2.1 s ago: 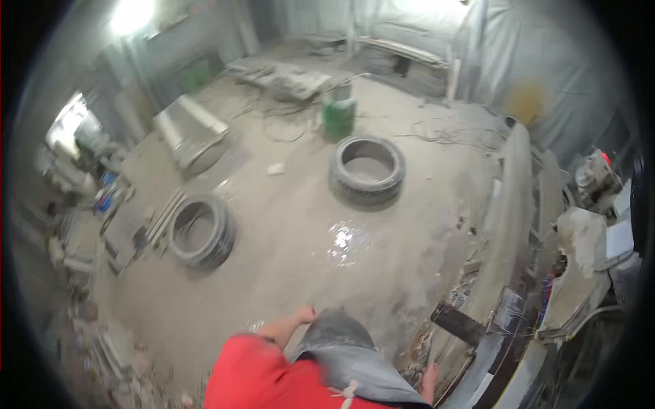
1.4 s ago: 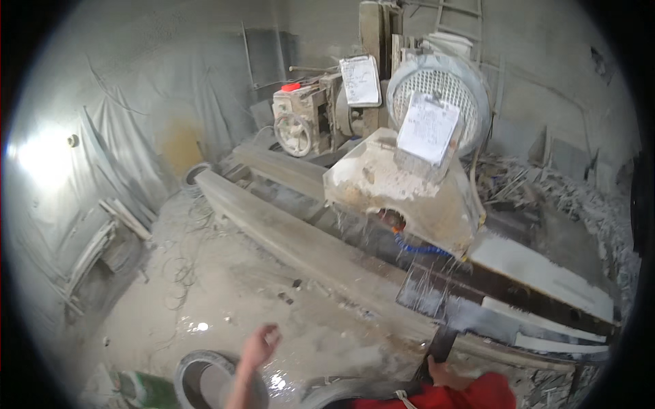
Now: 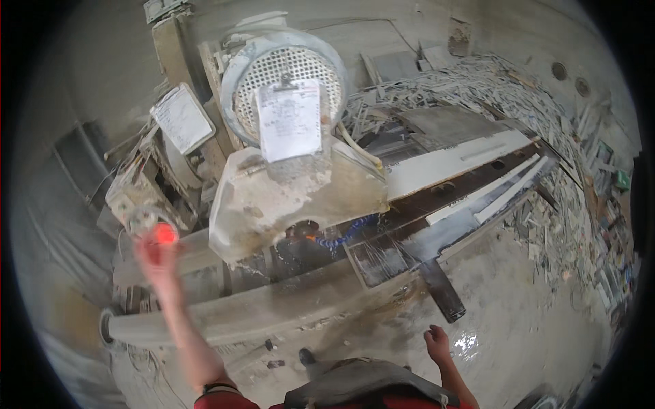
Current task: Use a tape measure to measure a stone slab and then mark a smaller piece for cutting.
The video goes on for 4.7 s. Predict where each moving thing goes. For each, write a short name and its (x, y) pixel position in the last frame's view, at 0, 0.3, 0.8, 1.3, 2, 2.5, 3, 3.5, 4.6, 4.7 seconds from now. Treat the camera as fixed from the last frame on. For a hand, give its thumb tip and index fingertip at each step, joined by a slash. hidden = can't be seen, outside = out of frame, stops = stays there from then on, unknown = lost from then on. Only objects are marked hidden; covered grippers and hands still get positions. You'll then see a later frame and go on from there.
red tape measure: (164, 234) (431, 320) (488, 324) (306, 316) (123, 191) (184, 252) (275, 279) (274, 290) (149, 240) (163, 248)
white pen with yellow tip: hidden hidden hidden hidden hidden (191, 205) (327, 157) (316, 155) (141, 190) (118, 175)
left hand: (169, 240)/(154, 229) (438, 328)/(429, 303) (490, 329)/(491, 301) (302, 291)/(303, 305) (127, 169)/(123, 178) (177, 218)/(182, 218) (290, 256)/(297, 246) (288, 269)/(294, 261) (143, 211)/(145, 214) (118, 189)/(118, 192)
right hand: (426, 333)/(430, 327) (459, 320)/(454, 317) (489, 313)/(484, 315) (449, 333)/(447, 333) (333, 314)/(336, 311) (274, 233)/(263, 213) (305, 153)/(304, 142) (302, 149)/(300, 140) (278, 266)/(273, 252) (290, 280)/(284, 266)

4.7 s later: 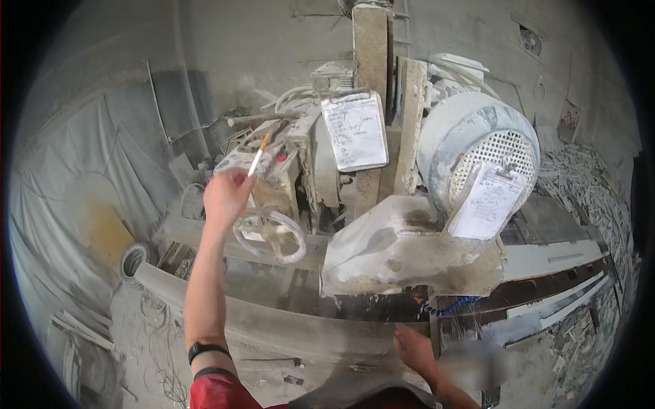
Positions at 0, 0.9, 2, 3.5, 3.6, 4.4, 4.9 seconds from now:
red tape measure: (291, 271) (408, 371) (534, 374) (502, 332) stops
large white stone slab: (556, 256) (556, 256) (556, 256) (518, 258) stops
left hand: (253, 176)/(248, 178) (414, 347)/(417, 352) (540, 361)/(536, 365) (496, 322)/(497, 327) stops
right hand: (396, 340)/(398, 326) (456, 399)/(460, 389) (577, 328)/(575, 331) (510, 276)/(512, 269) (510, 274)/(511, 267) (517, 273)/(517, 266) (523, 278)/(521, 272)

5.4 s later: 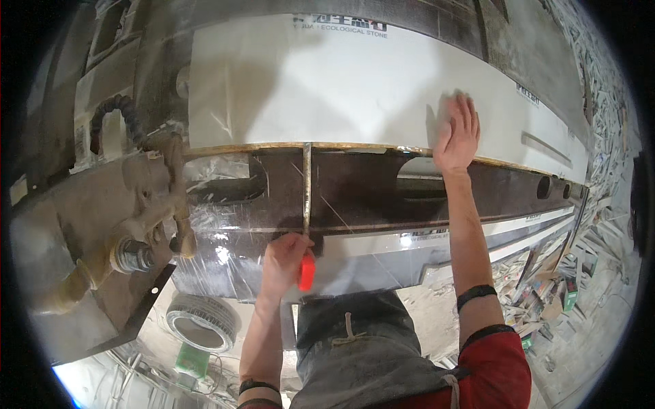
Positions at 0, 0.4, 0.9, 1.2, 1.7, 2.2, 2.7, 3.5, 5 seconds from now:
red tape measure: (306, 271) (296, 284) (503, 304) (551, 291) (575, 231) (574, 213) (574, 212) (575, 213) (585, 206)
large white stone slab: (430, 92) (410, 41) (410, 41) (410, 41) (410, 41) (551, 140) (550, 141) (561, 152) (576, 160)
left hand: (304, 239)/(309, 246) (278, 245)/(281, 251) (480, 272)/(475, 269) (540, 268)/(540, 263) (547, 183)/(544, 170) (541, 165)/(542, 162) (542, 167)/(543, 165) (545, 172)/(548, 169) (536, 173)/(541, 169)
right hand: (446, 130)/(451, 108) (429, 131)/(431, 114) (485, 292)/(480, 275) (540, 282)/(541, 264) (572, 226)/(568, 225) (573, 207)/(568, 209) (574, 208)/(569, 209) (571, 210)/(577, 206) (570, 176)/(575, 169)

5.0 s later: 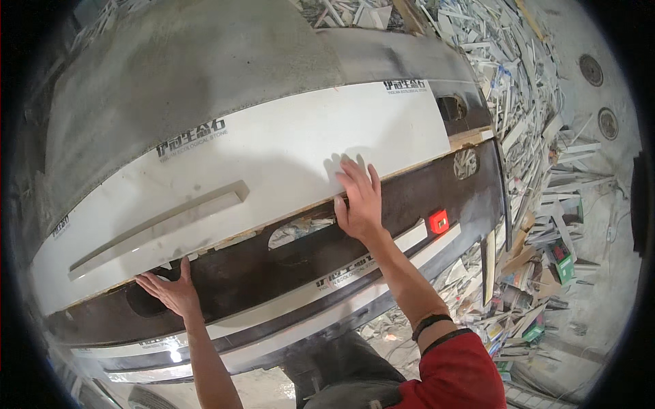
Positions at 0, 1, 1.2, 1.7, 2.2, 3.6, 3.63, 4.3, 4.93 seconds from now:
red tape measure: (438, 221) (425, 241) (428, 248) (464, 212) (459, 207) (444, 218) stops
large white stone slab: (225, 179) (333, 150) (333, 150) (333, 150) (349, 135) (334, 129) (336, 127) (300, 144) (300, 144)
left hand: (184, 257)/(140, 266) (337, 244)/(330, 237) (409, 229)/(411, 233) (354, 191)/(353, 169) (346, 184)/(340, 161) (343, 183)/(338, 162) (342, 182)/(338, 161) (328, 167)/(321, 144) (314, 197)/(308, 170)
right hand: (337, 186)/(339, 162) (409, 253)/(426, 226) (409, 268)/(423, 232) (456, 211)/(459, 204) (453, 206)/(455, 201) (378, 159)/(390, 136) (371, 149)/(384, 125) (452, 300)/(457, 291) (473, 130)/(470, 126)

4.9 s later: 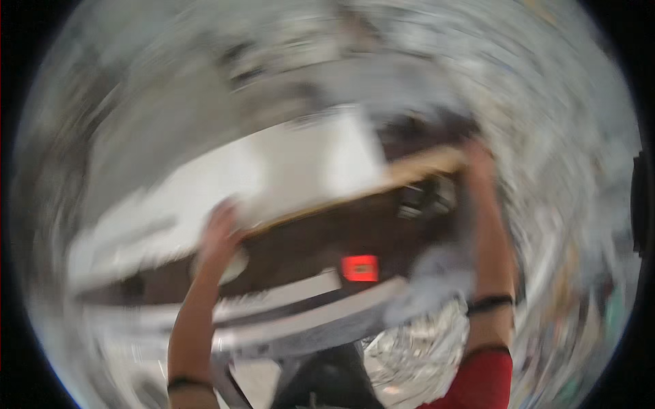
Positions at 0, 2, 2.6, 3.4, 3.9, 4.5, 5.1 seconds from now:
small square stone piece: hidden hidden hidden hidden (416, 234) (292, 317) (259, 330)
clear plastic film strip: hidden hidden hidden hidden (461, 140) (438, 156) (426, 163)
left hand: (244, 232)/(238, 208) (317, 150)/(308, 127) (326, 169)/(314, 150) (318, 153)/(311, 128) (399, 224)/(400, 233) (270, 316)/(281, 302) (241, 330)/(250, 317)
right hand: (468, 152)/(468, 149) (550, 151)/(546, 150) (441, 58)/(454, 53) (470, 114)/(468, 101) (425, 260)/(436, 228) (370, 235)/(384, 219) (440, 192)/(440, 193)

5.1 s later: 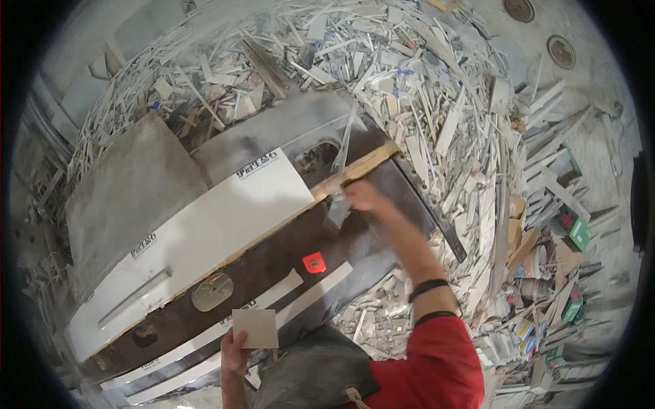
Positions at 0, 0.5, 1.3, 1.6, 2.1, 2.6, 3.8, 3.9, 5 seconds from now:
large white stone slab: (184, 248) (184, 248) (184, 248) (184, 248) (184, 248) (156, 259) (142, 257) (143, 257) (127, 282)
small square stone piece: (255, 328) (293, 250) (309, 207) (302, 199) (315, 197) (315, 189) (289, 210) (289, 210) (208, 289)
dark sliding saw table with handles: (210, 293) (210, 293) (210, 293) (210, 293) (210, 293) (173, 328) (151, 338) (151, 338) (133, 361)
left hand: (243, 331)/(245, 321) (283, 258)/(282, 251) (233, 391)/(230, 390) (263, 397)/(264, 399) (263, 384)/(261, 388) (261, 385)/(263, 389) (223, 406)/(223, 408) (222, 406)/(222, 408) outside
right hand: (357, 193)/(358, 193) (338, 226)/(334, 222) (305, 228)/(321, 204) (294, 227)/(311, 209) (319, 209)/(326, 189) (321, 199)/(315, 186) (312, 220)/(292, 206) (311, 222)/(291, 206) (225, 305)/(208, 285)

